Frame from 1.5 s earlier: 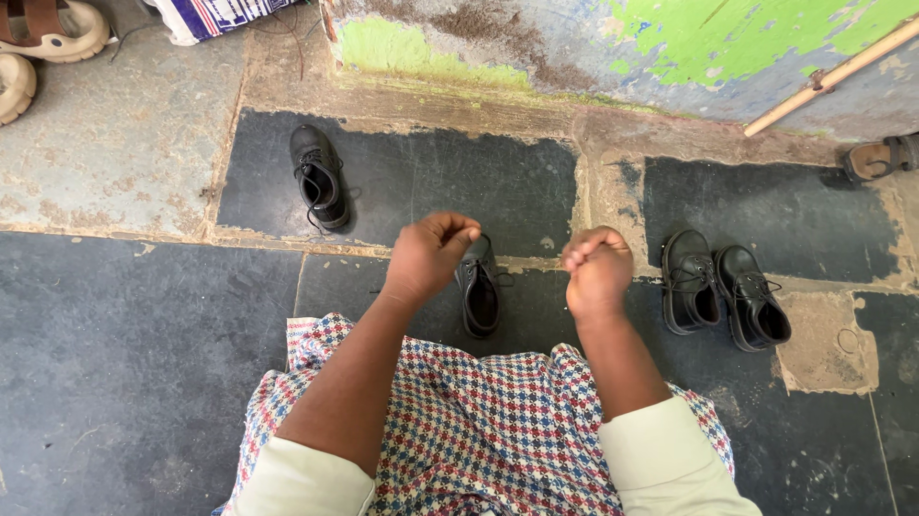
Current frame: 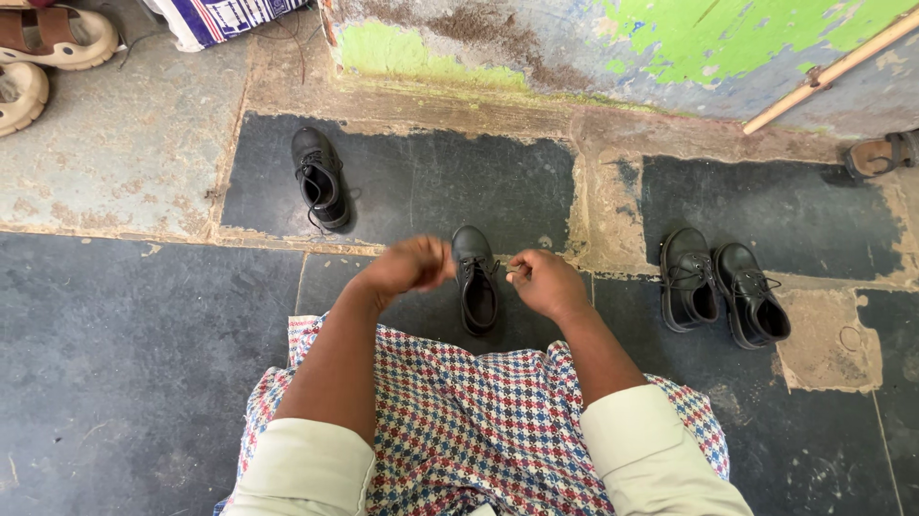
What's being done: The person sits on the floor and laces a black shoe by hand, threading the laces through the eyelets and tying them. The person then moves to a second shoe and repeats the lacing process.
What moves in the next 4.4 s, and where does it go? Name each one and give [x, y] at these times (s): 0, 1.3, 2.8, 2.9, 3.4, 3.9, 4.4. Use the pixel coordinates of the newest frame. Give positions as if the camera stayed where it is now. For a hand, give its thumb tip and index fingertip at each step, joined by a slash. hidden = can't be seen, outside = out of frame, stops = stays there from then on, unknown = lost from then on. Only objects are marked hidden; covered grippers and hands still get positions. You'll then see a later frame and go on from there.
left hand: [439, 260]/[448, 262] [500, 251]/[503, 249] [451, 243]/[464, 238] [446, 242]/[459, 238] [461, 259]/[473, 251] [473, 264]/[480, 260] [475, 255]/[479, 252]
right hand: [512, 277]/[515, 266] [518, 258]/[518, 242] [569, 232]/[562, 232] [572, 228]/[565, 226] [539, 275]/[540, 258] [493, 265]/[496, 256] [502, 270]/[497, 261]

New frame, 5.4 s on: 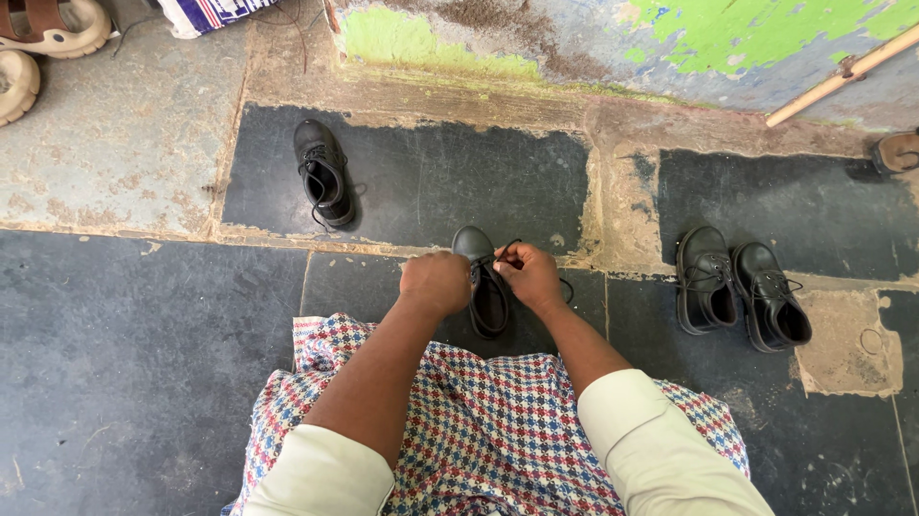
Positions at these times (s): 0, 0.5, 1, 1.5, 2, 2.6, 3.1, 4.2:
left hand: [466, 284]/[459, 277] [462, 298]/[453, 290] [485, 323]/[481, 310] [489, 288]/[483, 279] [495, 291]/[489, 298] [484, 311]/[470, 309] [472, 295]/[460, 275] [471, 281]/[461, 284]
right hand: [497, 264]/[497, 255] [497, 276]/[501, 247] [493, 285]/[497, 261] [493, 284]/[495, 265] [495, 277]/[497, 259] [484, 311]/[474, 302] [486, 289]/[488, 285] [479, 284]/[481, 277]

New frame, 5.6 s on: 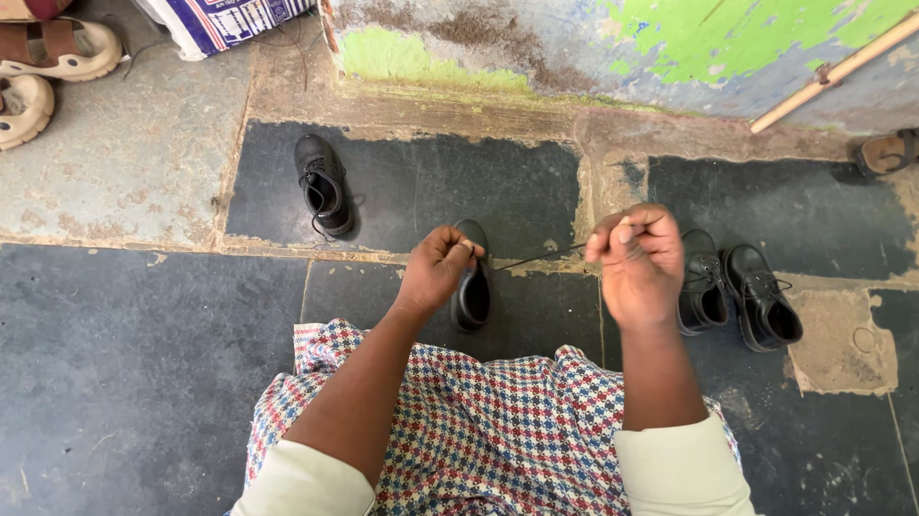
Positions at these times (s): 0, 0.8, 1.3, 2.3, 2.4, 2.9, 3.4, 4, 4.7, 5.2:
black lace-up shoe: [472, 277] [466, 276] [486, 279] stops
left hand: [465, 242]/[469, 252] [455, 242]/[460, 249] [427, 237]/[432, 242] [473, 288]/[469, 288] [473, 289]/[469, 290] [465, 298]/[463, 294] [466, 290]/[463, 290] [473, 294]/[469, 291] [482, 293]/[467, 297] [483, 292]/[467, 295]
right hand: [627, 233]/[627, 222] [470, 291]/[473, 248] [499, 285]/[505, 251] [493, 281]/[478, 265] [494, 277]/[481, 265] [490, 272]/[482, 265] [492, 300]/[504, 251] [497, 292]/[506, 264] [491, 275]/[491, 271] [510, 263]/[504, 265]

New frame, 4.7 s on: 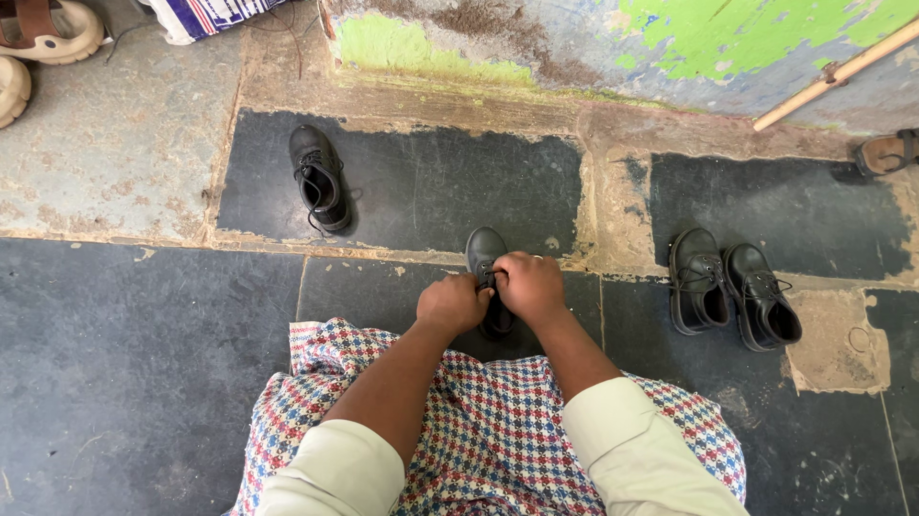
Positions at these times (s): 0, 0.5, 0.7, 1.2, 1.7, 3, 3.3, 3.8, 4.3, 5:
right hand: [498, 273]/[497, 270] [515, 260]/[508, 262] [516, 252]/[515, 245] [504, 264]/[499, 260] [517, 255]/[510, 253] [519, 250]/[520, 243] [516, 258]/[514, 243] [506, 290]/[515, 275] [506, 290]/[517, 264] [503, 282]/[504, 252]

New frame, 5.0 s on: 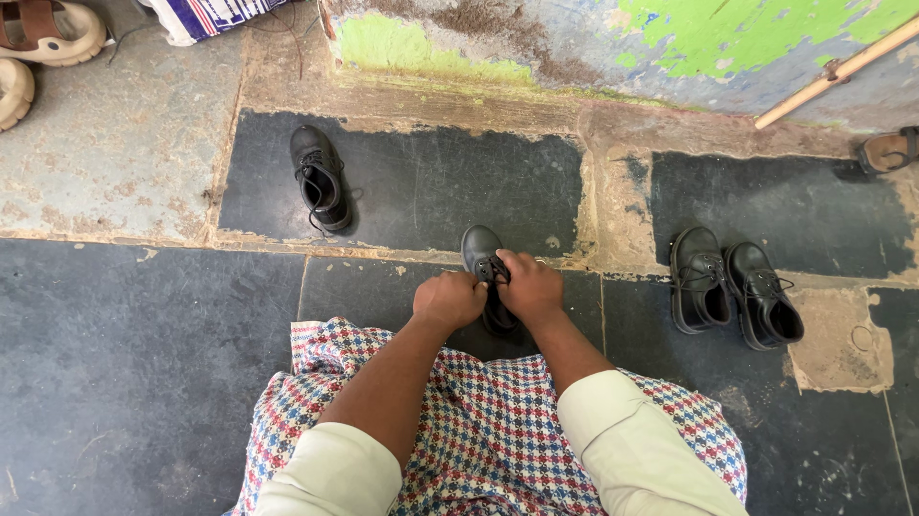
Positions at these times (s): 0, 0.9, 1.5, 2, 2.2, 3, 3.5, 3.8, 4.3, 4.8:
left hand: [482, 286]/[473, 294] [488, 299]/[472, 292] [486, 296]/[473, 297] [485, 296]/[470, 298] [487, 296]/[472, 299] [468, 309]/[447, 310] [464, 305]/[445, 310] [463, 293]/[444, 299] [447, 261]/[431, 269] [494, 273]/[487, 271]
right hand: [501, 281]/[502, 251] [500, 260]/[498, 249] [512, 253]/[503, 249] [528, 252]/[523, 252] [525, 252]/[524, 243] [501, 288]/[510, 253] [501, 289]/[511, 277] [522, 268]/[528, 267] [543, 273]/[538, 269] [557, 271]/[544, 256]

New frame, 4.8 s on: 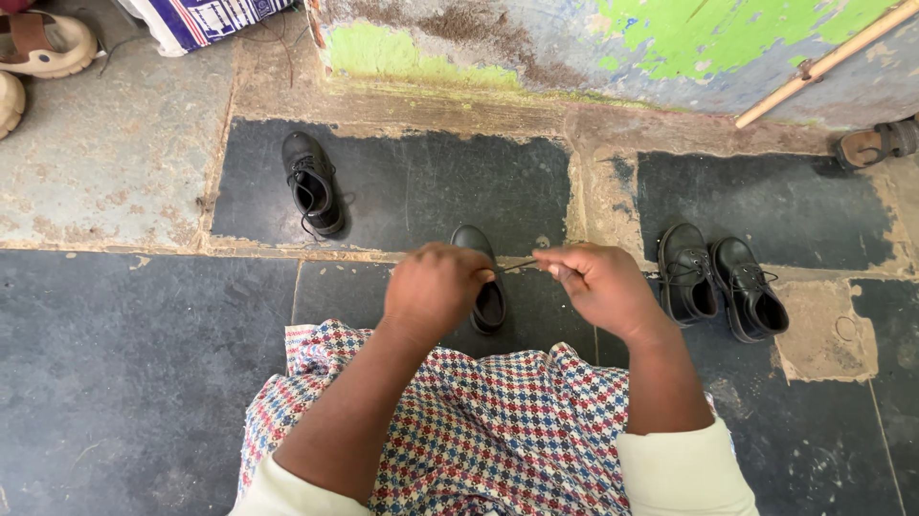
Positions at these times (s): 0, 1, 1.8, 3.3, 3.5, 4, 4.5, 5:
left hand: [488, 273]/[481, 272] [511, 260]/[509, 230] [515, 277]/[515, 241] [432, 271]/[434, 270] [438, 274]/[431, 270] [484, 278]/[485, 279] [487, 269]/[485, 269] [487, 264]/[484, 264]
right hand: [550, 270]/[536, 255] [526, 255]/[537, 231] [522, 268]/[532, 247] [536, 281]/[540, 285] [529, 282]/[536, 284] [493, 286]/[495, 284] [497, 261]/[490, 261] [495, 255]/[489, 259]

